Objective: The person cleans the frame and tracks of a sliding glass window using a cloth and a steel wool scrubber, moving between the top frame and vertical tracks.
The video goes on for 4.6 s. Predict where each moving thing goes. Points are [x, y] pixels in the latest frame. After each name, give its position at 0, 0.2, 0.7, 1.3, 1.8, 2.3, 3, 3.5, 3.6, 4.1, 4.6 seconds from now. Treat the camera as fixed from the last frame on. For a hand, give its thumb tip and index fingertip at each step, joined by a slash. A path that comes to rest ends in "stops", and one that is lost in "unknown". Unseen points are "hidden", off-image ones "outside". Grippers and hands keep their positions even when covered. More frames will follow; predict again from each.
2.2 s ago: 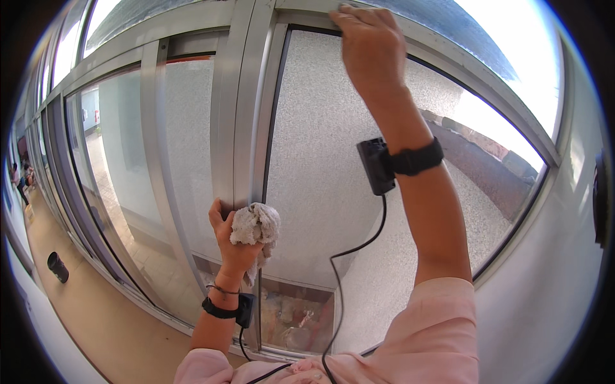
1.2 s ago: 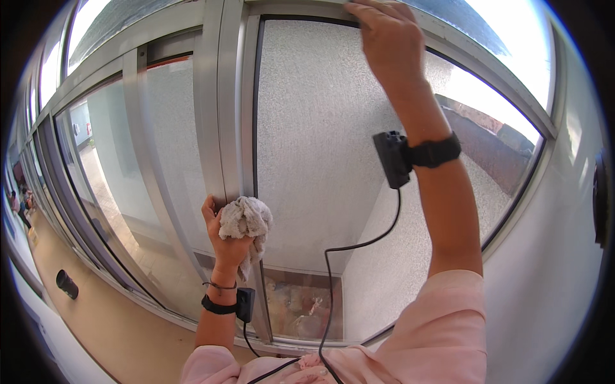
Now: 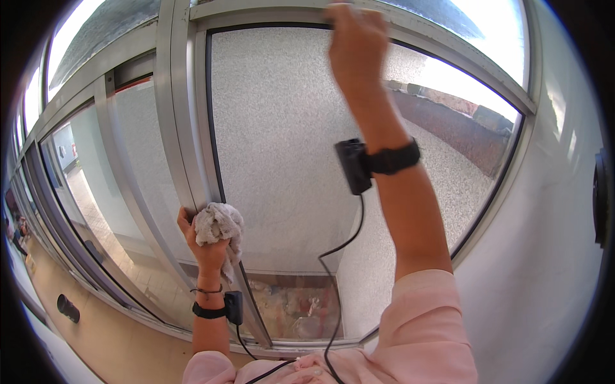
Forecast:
steel wool scrubber: [332, 13] [323, 7] [326, 10] [376, 22] [351, 13] [436, 62] [429, 39] [438, 46] [397, 28] [459, 77] [444, 68]
right hand: [341, 19]/[332, 10] [334, 20]/[325, 12] [328, 16]/[320, 17] [380, 27]/[372, 27] [349, 18]/[342, 21] [426, 39]/[425, 26] [403, 18]/[396, 16] [416, 14]/[411, 11] outside [453, 47]/[455, 43] [447, 41]/[446, 36]

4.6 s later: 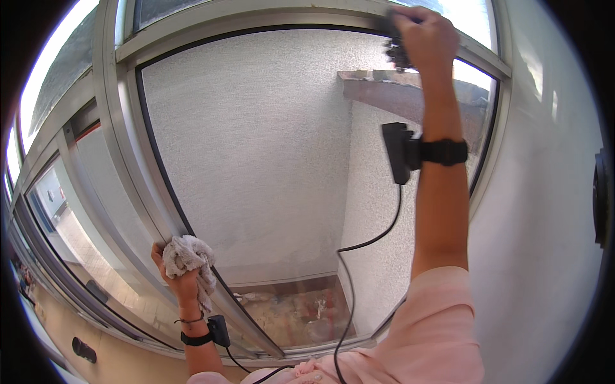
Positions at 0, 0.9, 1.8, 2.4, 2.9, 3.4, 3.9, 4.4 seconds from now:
off-white cloth: [189, 259] [192, 257] [183, 260] [186, 249] [321, 304] [371, 266] [433, 279] [460, 260]
steel wool scrubber: [397, 44] [374, 34] [433, 59] [390, 83] [326, 272] [356, 244] [160, 1] outside
left hand: [197, 258]/[180, 245] [201, 255]/[183, 241] [189, 258]/[167, 243] [188, 258]/[160, 244] [325, 305]/[323, 273] [367, 283]/[362, 249] [181, 2]/outside [203, 5]/outside
right hand: [394, 14]/[392, 9] outside [419, 29]/[417, 30] [386, 40]/[381, 41] [320, 272]/[324, 263] [370, 280]/[373, 254] [443, 269]/[435, 261] [472, 256]/[467, 242]

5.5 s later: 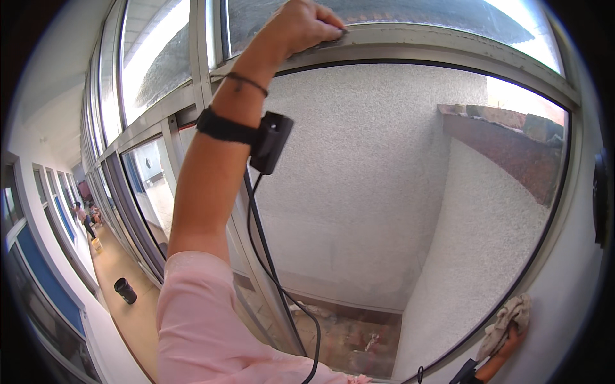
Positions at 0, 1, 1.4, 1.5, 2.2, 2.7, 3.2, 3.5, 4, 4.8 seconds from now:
steel wool scrubber: [332, 38] [360, 33] [327, 47] [333, 43] [282, 56] [285, 57] [300, 56] [252, 73] [252, 64] [257, 60]
left hand: [330, 34]/[333, 30] [361, 36]/[362, 23] [337, 53]/[335, 42] [337, 56]/[346, 40] [291, 62]/[292, 42] [293, 63]/[297, 43] [307, 62]/[314, 42] [271, 55]/[269, 49] [283, 46]/[279, 37] [289, 48]/[280, 40]

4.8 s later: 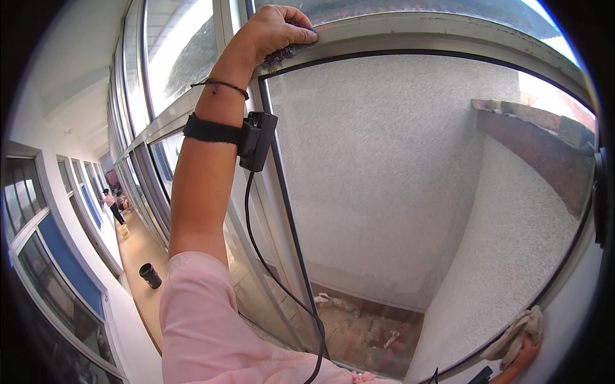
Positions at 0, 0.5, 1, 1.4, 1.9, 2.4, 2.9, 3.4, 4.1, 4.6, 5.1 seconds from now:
off-white cloth: [517, 334] [515, 333] [516, 333] [515, 335] [516, 335] [514, 336] [514, 333] [511, 335] [374, 322] [356, 310] [306, 289]
steel wool scrubber: [283, 52] [283, 50] [320, 48] [323, 29] [356, 30] [374, 25] [358, 19] [246, 53] [364, 276] [371, 272] [467, 270]
left hand: [315, 40]/[306, 31] [322, 39]/[312, 31] [347, 31]/[338, 25] [340, 29]/[335, 18] [370, 38]/[367, 14] [372, 41]/[383, 13] [356, 38]/[362, 11] [249, 67]/[249, 45] [368, 278]/[365, 263] [345, 311]/[356, 274] [306, 297]/[305, 273]
right hand: [525, 331]/[534, 320] [523, 332]/[532, 321] [523, 332]/[531, 322] [524, 332]/[533, 321] [525, 337]/[534, 326] [522, 336]/[532, 324] [523, 334]/[532, 322] [522, 333]/[530, 316] [386, 324]/[378, 299] [354, 310]/[377, 269] [471, 263]/[480, 265]

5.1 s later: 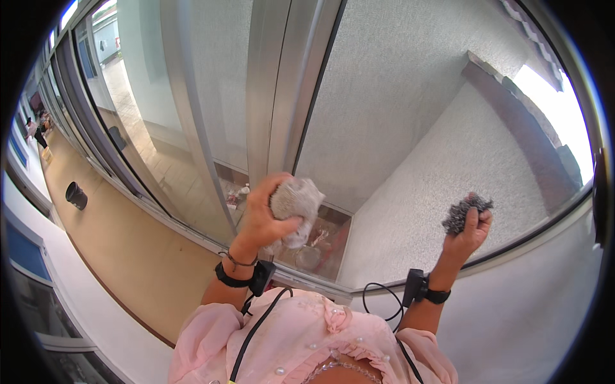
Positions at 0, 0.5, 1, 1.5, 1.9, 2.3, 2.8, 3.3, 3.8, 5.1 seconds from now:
off-white cloth: [295, 206] [276, 179] [277, 176] stops
steel wool scrubber: [466, 214] [527, 209] hidden hidden hidden hidden hidden hidden hidden hidden
left hand: [296, 218]/[292, 184] [285, 185]/[276, 162] [282, 181]/[272, 163] [282, 181]/[272, 163] [278, 179]/[269, 162] [281, 181]/[271, 163] [277, 178]/[266, 165] [278, 176]/[267, 162] stops
right hand: [472, 210]/[478, 215] [531, 201]/[550, 192] unknown

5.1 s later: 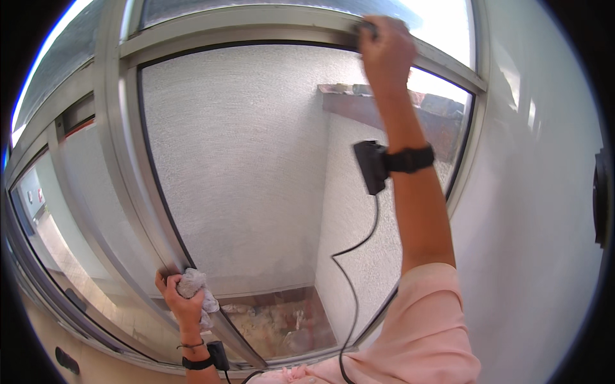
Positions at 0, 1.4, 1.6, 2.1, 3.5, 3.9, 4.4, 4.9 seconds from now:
steel wool scrubber: [365, 32] [396, 39] [389, 33] [363, 26] [374, 38] [356, 37] [347, 36] [316, 36]
right hand: [364, 27]/[365, 18] [392, 35]/[393, 25] [392, 34]/[386, 28] [339, 16]/[336, 17] [343, 21]/[343, 20] [326, 23]/[324, 26] [334, 22]/[336, 18] [306, 14]/[298, 20]

